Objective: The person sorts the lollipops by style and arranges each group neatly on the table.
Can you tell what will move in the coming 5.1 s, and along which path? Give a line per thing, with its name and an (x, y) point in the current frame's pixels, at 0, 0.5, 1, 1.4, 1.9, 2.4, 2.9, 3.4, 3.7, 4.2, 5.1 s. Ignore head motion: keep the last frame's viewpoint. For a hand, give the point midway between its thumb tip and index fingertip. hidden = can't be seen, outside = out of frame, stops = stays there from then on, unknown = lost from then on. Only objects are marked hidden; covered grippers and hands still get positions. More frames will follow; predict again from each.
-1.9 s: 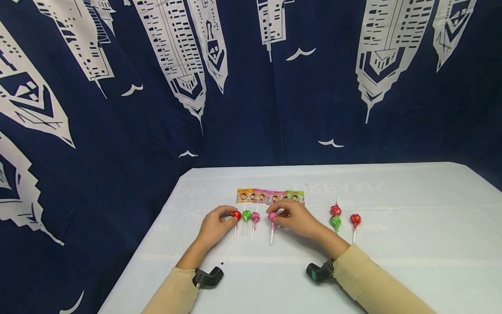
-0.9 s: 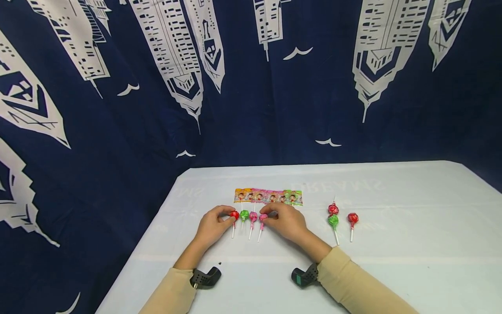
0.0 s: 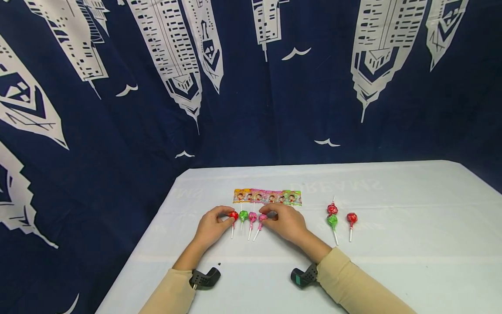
red round lollipop: (332, 208) (332, 208) (332, 208) (332, 208) (332, 208) (332, 208) (332, 208) (332, 208) (332, 209) (332, 209) (328, 193)
right hand: (267, 217) (269, 212) (275, 203) (285, 199) (304, 193) (323, 193) (334, 201) (335, 208) (336, 211) (335, 212) (331, 194)

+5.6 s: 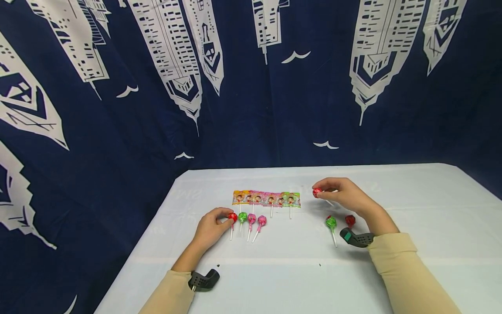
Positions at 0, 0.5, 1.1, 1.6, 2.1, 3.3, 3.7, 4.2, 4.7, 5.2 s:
red round lollipop: (318, 193) (310, 194) (296, 202) (284, 209) (277, 216) (271, 220) stops
right hand: (320, 193) (311, 191) (300, 199) (290, 207) (282, 215) (276, 217) (277, 216) (280, 209) (292, 207) (310, 208)

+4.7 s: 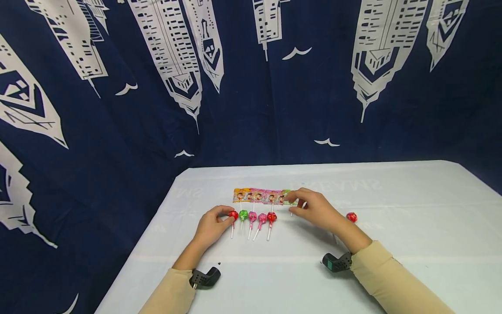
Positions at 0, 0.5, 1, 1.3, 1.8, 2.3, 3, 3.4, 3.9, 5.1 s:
green round lollipop: (332, 222) (332, 222) (332, 222) (332, 222) (332, 222) (332, 222) (332, 222) (332, 221) (331, 220) (316, 209)
right hand: (293, 205) (311, 206) (323, 206) (329, 207) (334, 213) (334, 218) (334, 218) (334, 219) (334, 217) (319, 206)

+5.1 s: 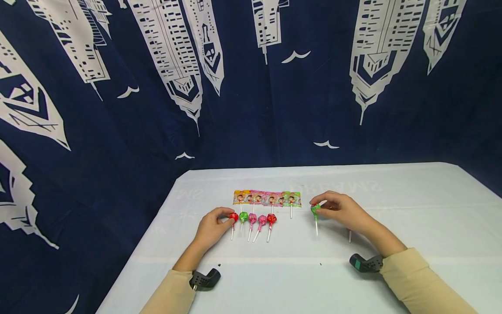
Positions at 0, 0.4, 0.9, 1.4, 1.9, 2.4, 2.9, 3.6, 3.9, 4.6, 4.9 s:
green round lollipop: (315, 210) (308, 215) (295, 220) (285, 220) stops
right hand: (318, 207) (310, 211) (298, 216) (288, 218) (285, 217) (285, 217) (285, 217) (285, 216) (291, 213) (323, 208) (329, 208)

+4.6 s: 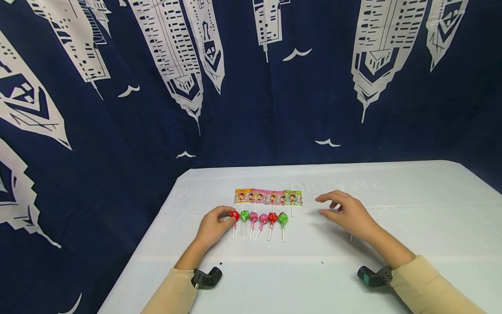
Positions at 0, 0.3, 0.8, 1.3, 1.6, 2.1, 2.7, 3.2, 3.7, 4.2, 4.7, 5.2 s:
red round lollipop: hidden hidden (352, 221) (352, 221) (352, 219) (352, 218) (352, 218) (351, 216) (341, 208) (325, 207) (307, 207) (297, 216)
right hand: (324, 207) (330, 206) (342, 206) (352, 211) (354, 215) (354, 217) (354, 216) (353, 214) (343, 207) (327, 204) (309, 206) (301, 215)

